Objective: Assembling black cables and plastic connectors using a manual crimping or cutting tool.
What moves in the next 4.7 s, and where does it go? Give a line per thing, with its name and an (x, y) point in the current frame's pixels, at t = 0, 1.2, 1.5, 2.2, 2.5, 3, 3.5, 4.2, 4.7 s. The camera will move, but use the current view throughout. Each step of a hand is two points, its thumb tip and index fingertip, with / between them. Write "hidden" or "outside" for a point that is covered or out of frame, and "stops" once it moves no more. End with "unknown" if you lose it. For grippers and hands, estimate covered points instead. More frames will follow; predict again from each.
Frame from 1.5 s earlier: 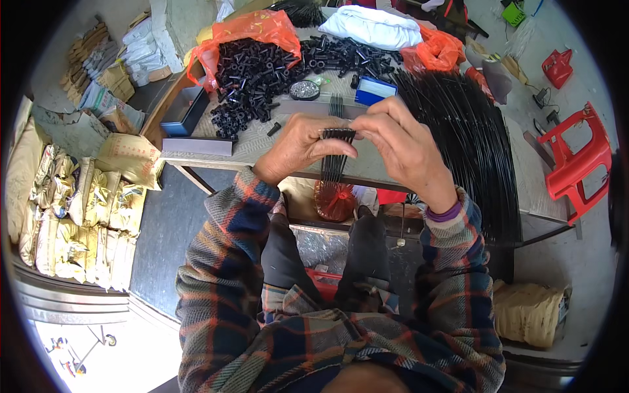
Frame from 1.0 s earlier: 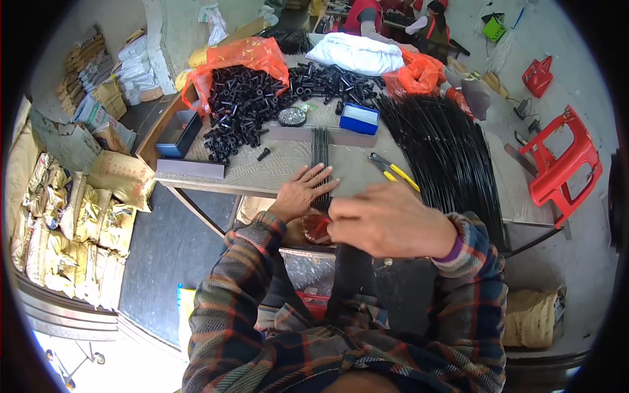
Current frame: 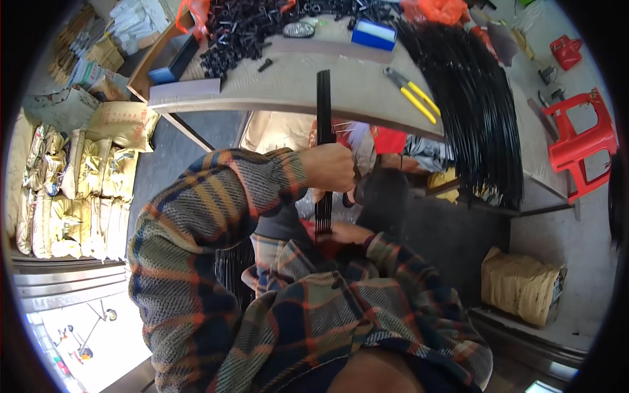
bundle of thin black rods: (323, 157) (307, 204) (312, 208) (299, 203) (300, 216) (311, 233) (325, 244) (331, 246) (331, 245)
black plastic flanged sleeve: (264, 65) (264, 65) (264, 65) (264, 65) (264, 65) (306, 116) (318, 138) (318, 153) (316, 162)
black plastic tubular connector: hidden hidden hidden hidden hidden (327, 100) (344, 120) (332, 128) (331, 134)
left hand: (324, 194)/(326, 184) (308, 156)/(320, 155) (313, 158)/(324, 157) (305, 152)/(314, 156) (302, 154)/(311, 158) (293, 153)/(310, 156) (316, 173)/(319, 171) (326, 185)/(316, 166) (324, 180)/(313, 166)
right hand: (317, 240)/(313, 236) (318, 142)/(314, 137) (324, 145)/(325, 143) (347, 24)/(350, 22) (271, 59)/(267, 56) (306, 111)/(296, 106) (319, 132)/(312, 128) (311, 142)/(316, 140) (309, 153)/(317, 145)

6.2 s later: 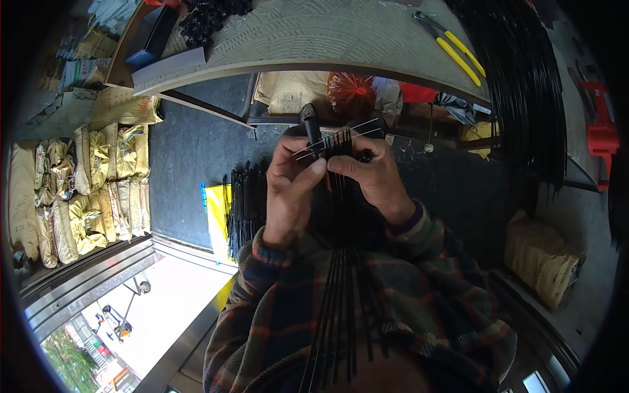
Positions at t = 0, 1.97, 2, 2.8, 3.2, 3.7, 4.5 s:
bundle of thin black rods: (341, 236) (341, 249) (341, 249) (337, 241) (335, 245) (335, 244) (337, 238)
black plastic flanged sleeve: (313, 133) (330, 122) (330, 121) (325, 120) (321, 124) (322, 126) (268, 139)
black plastic tubular connector: (365, 155) (322, 87) (322, 87) (314, 95) (312, 93) (313, 93) (253, 110)
left hand: (321, 161)/(310, 140) (330, 156)/(324, 139) (330, 156)/(324, 139) (325, 153)/(319, 127) (326, 153)/(318, 128) (324, 156)/(318, 131) (271, 168)/(285, 139)
right hand: (328, 167)/(329, 158) (310, 129)/(289, 87) (311, 131)/(288, 84) (314, 129)/(282, 89) (313, 126)/(289, 87) (312, 121)/(295, 85) (306, 165)/(301, 158)

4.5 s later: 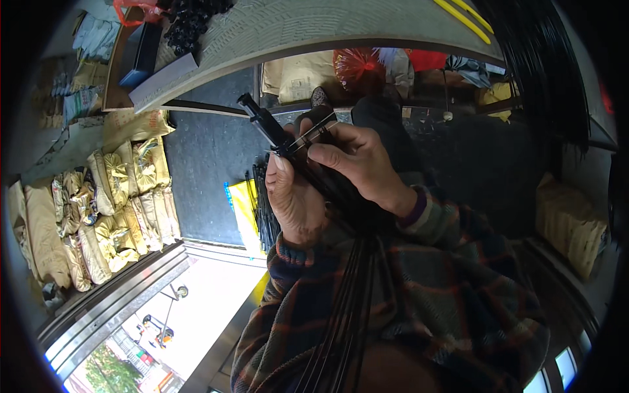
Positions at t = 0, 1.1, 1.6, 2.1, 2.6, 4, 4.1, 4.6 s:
bundle of thin black rods: (359, 226) (367, 228) (368, 232) (332, 186) (275, 176) (274, 195) stops
black plastic flanged sleeve: (272, 132) (275, 137) (276, 131) (288, 120) (246, 140) (231, 174) (225, 175) (233, 178)
black plastic tubular connector: (249, 105) (252, 110) (253, 106) (267, 88) (216, 125) (200, 167) (194, 168) (200, 171)
left hand: (277, 162)/(289, 128) (282, 167)/(291, 130) (283, 167)/(294, 125) (238, 215)/(280, 132) (257, 160)/(239, 143) (239, 184)/(241, 172) (237, 189)/(237, 174) (239, 192)/(248, 168)
right hand: (315, 153)/(309, 146) (311, 167)/(306, 161) (314, 163)/(309, 159) (308, 157)/(297, 149) (280, 162)/(279, 143) (271, 190)/(272, 177) stops

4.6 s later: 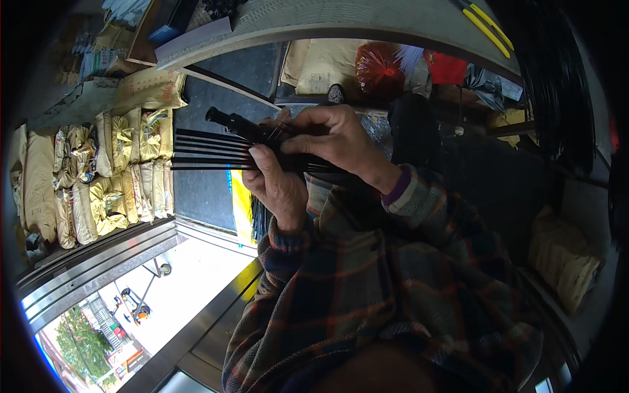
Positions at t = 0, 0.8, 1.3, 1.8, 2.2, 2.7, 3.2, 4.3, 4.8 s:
bundle of thin black rods: (290, 160) (281, 163) (266, 174) (275, 176) (275, 162) (321, 102) (306, 141) (337, 228) (326, 226)
yellow-handled cutting pliers: (485, 26) (485, 26) (485, 26) (485, 26) (485, 26) (469, 6) (392, 89) (430, 212) (419, 210)
black plastic flanged sleeve: (251, 132) (250, 143) (254, 155) (264, 159) (269, 142) (333, 103) (319, 135) (363, 224) (347, 207)
black plastic tubular connector: (218, 117) (218, 131) (223, 147) (234, 155) (249, 137) (280, 129) (310, 123) (365, 234) (341, 218)
left hand: (254, 145)/(267, 126) (248, 159)/(265, 134) (260, 174)/(285, 139) (270, 180)/(295, 149) (339, 159)/(304, 123) (350, 105)/(342, 82) (341, 139)/(332, 127) (374, 236)/(390, 179) (371, 245)/(388, 189)
right hand: (287, 151)/(285, 139) (286, 158)/(290, 147) (295, 175)/(304, 163) (302, 170)/(302, 137) (310, 158)/(307, 125) (467, 10)/(478, 11) (414, 91)/(405, 76) (457, 233)/(438, 206) (462, 255)/(425, 217)

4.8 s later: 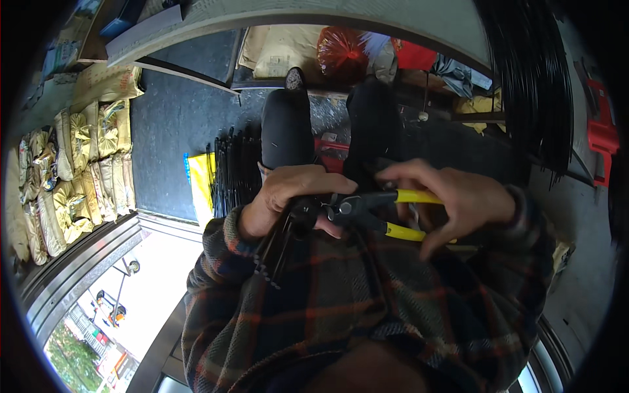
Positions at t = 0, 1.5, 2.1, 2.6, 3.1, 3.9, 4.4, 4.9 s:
bundle of thin black rods: (285, 234) (242, 179) (236, 163) (235, 188) (237, 177) (239, 143) (198, 133) (196, 143)
yellow-handled cutting pliers: (381, 212) (346, 114) (342, 138) (347, 158) (343, 142) (362, 167) (318, 134) (313, 131)
black plastic flanged sleeve: (306, 213) (258, 164) (255, 150) (258, 172) (260, 162) (277, 131) (220, 107) (216, 118)
black plastic tubular connector: (300, 225) (235, 168) (226, 150) (229, 177) (238, 160) (277, 111) (206, 88) (199, 105)
left hand: (332, 250)/(349, 194) (293, 158)/(263, 95) (297, 151)/(253, 93) (307, 197)/(301, 140) (308, 184)/(299, 132) (227, 169)/(316, 114) (199, 140)/(278, 109) (204, 154)/(262, 121)
right hand: (427, 261)/(388, 219) (373, 106)/(363, 91) (351, 145)/(351, 130) (375, 181)/(372, 136) (386, 144)/(376, 125) (392, 205)/(406, 207) (340, 147)/(334, 123) (344, 150)/(321, 114)

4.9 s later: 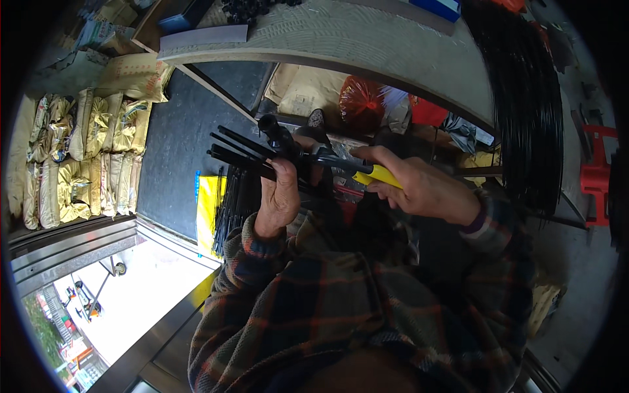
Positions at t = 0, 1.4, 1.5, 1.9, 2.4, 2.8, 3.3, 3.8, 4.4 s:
bundle of thin black rods: (258, 157) (267, 151) (254, 153) (265, 176) (298, 202) (287, 200) (283, 184) (273, 184) (268, 199)
yellow-handled cutting pliers: (356, 169) outside outside (356, 111) (419, 160) (387, 148) (377, 177) (370, 156) (374, 191)
black plastic flanged sleeve: (281, 140) (277, 140) (261, 139) (301, 155) (326, 185) (316, 183) (308, 163) (297, 163) (300, 183)
black plastic tubular connector: (268, 125) (267, 134) (250, 131) (293, 139) (315, 169) (301, 168) (297, 148) (283, 149) (286, 172)
left hand: (273, 167)/(312, 152) (268, 140)/(298, 128) (248, 141)/(285, 124) (285, 173)/(323, 154) (323, 206)/(347, 177) (312, 199)/(323, 163) (305, 182)/(330, 161) (295, 183)/(324, 152) (292, 197)/(330, 169)
right hand: (375, 188)/(360, 156) outside (340, 3)/(342, 5) (330, 169)/(334, 156) (351, 199)/(357, 181) (344, 191)/(341, 174) (415, 179)/(404, 169) (410, 149)/(401, 129) (400, 204)/(388, 196)

